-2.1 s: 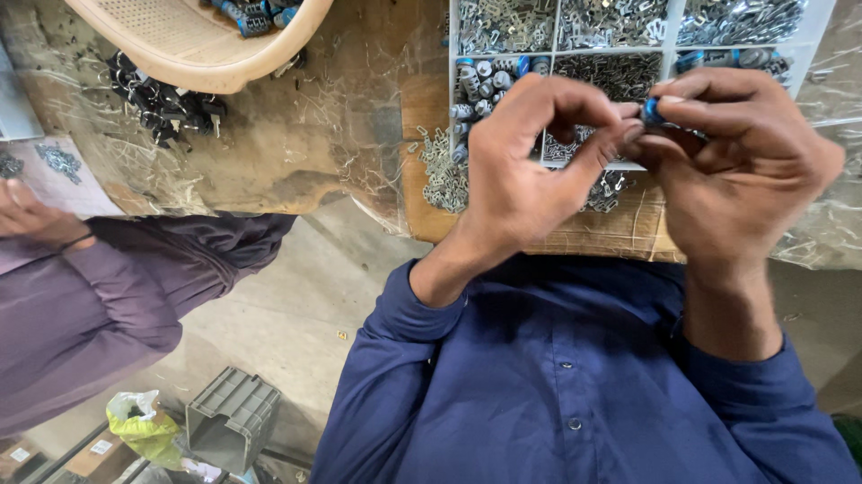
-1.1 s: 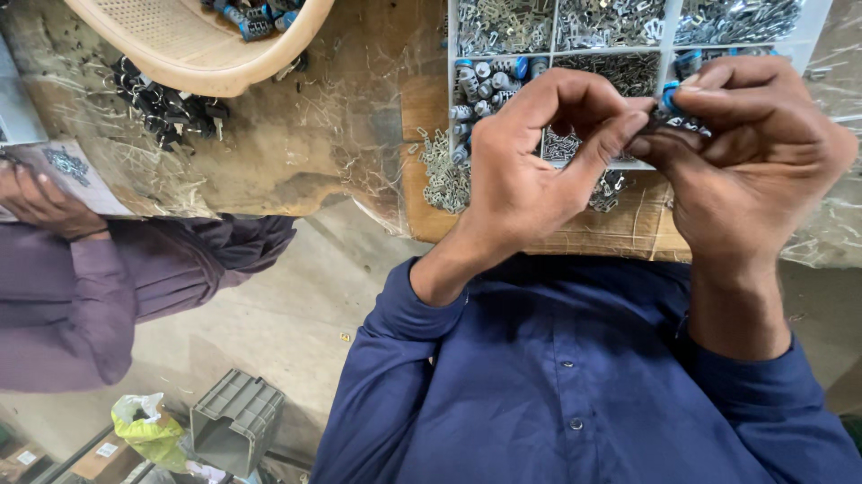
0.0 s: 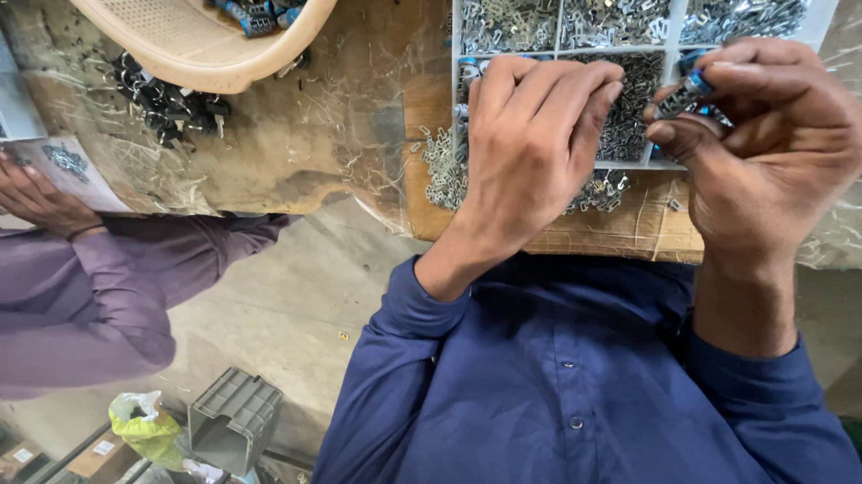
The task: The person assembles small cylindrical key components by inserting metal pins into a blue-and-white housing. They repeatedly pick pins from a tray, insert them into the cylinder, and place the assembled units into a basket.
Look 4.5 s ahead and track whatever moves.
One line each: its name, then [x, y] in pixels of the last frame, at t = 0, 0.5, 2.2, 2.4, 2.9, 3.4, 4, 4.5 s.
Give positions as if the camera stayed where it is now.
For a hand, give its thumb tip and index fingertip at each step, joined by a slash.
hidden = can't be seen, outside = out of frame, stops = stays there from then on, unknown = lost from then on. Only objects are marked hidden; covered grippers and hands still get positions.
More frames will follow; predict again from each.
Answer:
grey lock cylinder with blue cap: [683, 94] [668, 101] [765, 308] [809, 279] [830, 243] [762, 312] [631, 323] [595, 319]
left hand: [609, 94]/[614, 71] [625, 130]/[631, 107] [791, 199]/[854, 188] [551, 323]/[569, 317] [672, 277]/[702, 263] [660, 284]/[676, 245] [615, 315]/[628, 308] [561, 326]/[586, 315]
right hand: [664, 108]/[710, 78] [650, 127]/[694, 94] [751, 326]/[791, 300] [796, 304]/[846, 277] [795, 258]/[857, 238] [739, 331]/[789, 304] [626, 336]/[647, 304] [592, 335]/[602, 302]

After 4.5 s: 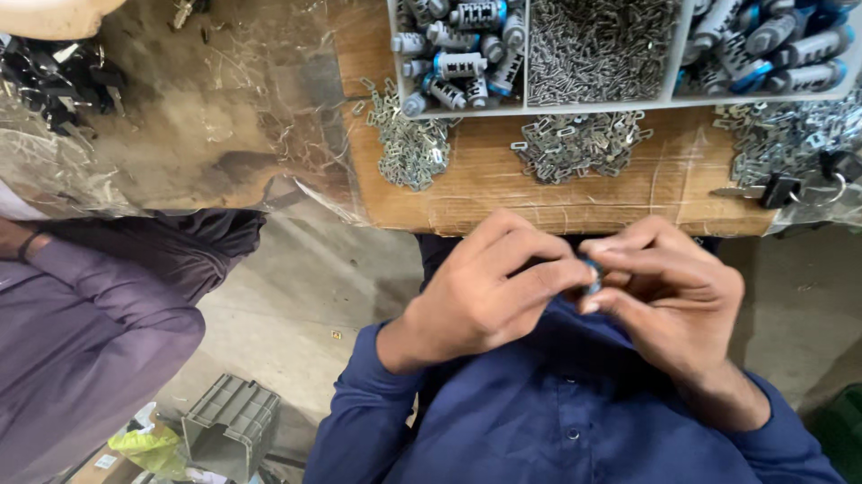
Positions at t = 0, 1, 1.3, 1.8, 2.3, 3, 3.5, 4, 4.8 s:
grey lock cylinder with blue cap: [590, 274] [615, 264] [597, 275] [584, 302] [604, 279] [593, 275] [604, 258] [574, 299] [588, 271]
left hand: [549, 286]/[578, 270] [595, 273]/[602, 261] [578, 278]/[599, 264] [581, 308]/[568, 274] [534, 232]/[534, 191] [533, 252]/[551, 230] [575, 274]/[583, 267] [556, 288]/[553, 272] [477, 240]/[491, 225]
right hand: [587, 294]/[598, 253] [604, 287]/[621, 247] [593, 297]/[606, 252] [581, 330]/[588, 287] [602, 304]/[612, 262] [592, 299]/[601, 260] [595, 281]/[613, 240] [584, 314]/[588, 277] [586, 293]/[593, 254]

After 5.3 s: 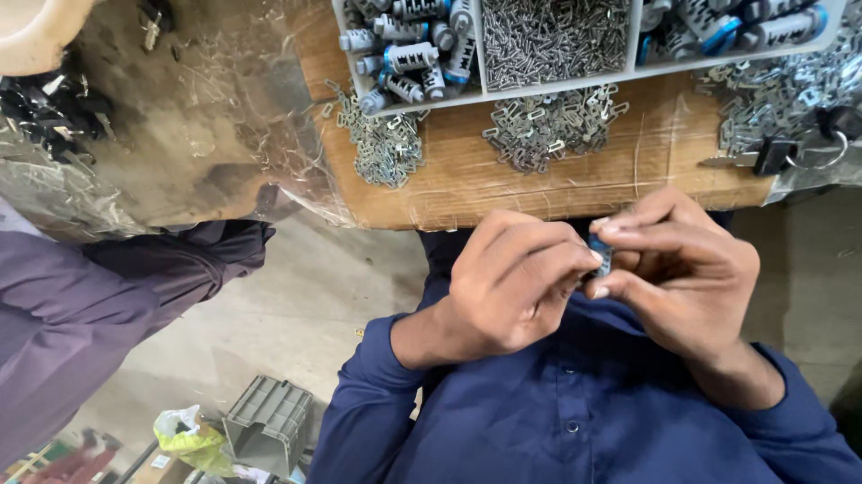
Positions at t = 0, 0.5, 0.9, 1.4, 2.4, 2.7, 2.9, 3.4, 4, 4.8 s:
grey lock cylinder with blue cap: [599, 257] [572, 258] [576, 278] [604, 254] [596, 246] [577, 274] [622, 255] [609, 247] [624, 319] [649, 238]
black-headed keys on a ring: [800, 145] [800, 145] [800, 145] [800, 145] [800, 145] [800, 145] [800, 145] [800, 145] [800, 145] [600, 182]
left hand: [576, 259]/[586, 254] [540, 272]/[548, 262] [555, 277]/[556, 242] [516, 242]/[528, 224] [567, 262]/[570, 255] [549, 286]/[577, 266] [566, 249]/[567, 217] [574, 270]/[588, 261] [631, 335]/[651, 293] [807, 141]/[802, 136]
right hand: [593, 276]/[610, 230] [568, 283]/[579, 235] [578, 303]/[582, 259] [598, 272]/[610, 237] [592, 269]/[603, 226] [581, 300]/[581, 256] [607, 280]/[617, 242] [603, 277]/[617, 228] [632, 332]/[633, 288] outside

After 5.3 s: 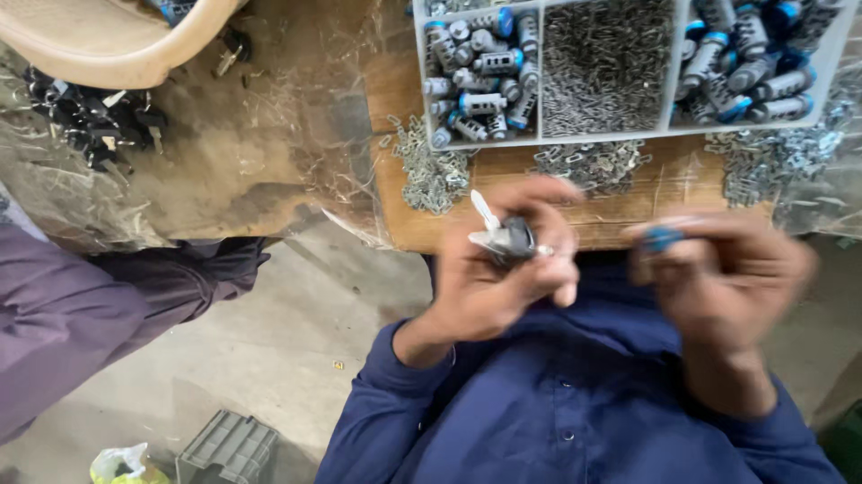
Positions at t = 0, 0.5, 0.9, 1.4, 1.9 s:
grey lock cylinder with blue cap: [659, 241] [629, 254] [634, 262] [638, 260] [612, 281]
black-headed keys on a ring: [509, 239] [488, 271] hidden hidden hidden
left hand: [592, 283]/[584, 233] [535, 275]/[534, 225] [533, 257]/[537, 250] [542, 321]/[547, 313] [597, 286]/[582, 295]
right hand: [696, 241]/[692, 239] [647, 246]/[635, 244] [660, 252]/[655, 252] [664, 252]/[654, 250] [627, 273]/[618, 271]

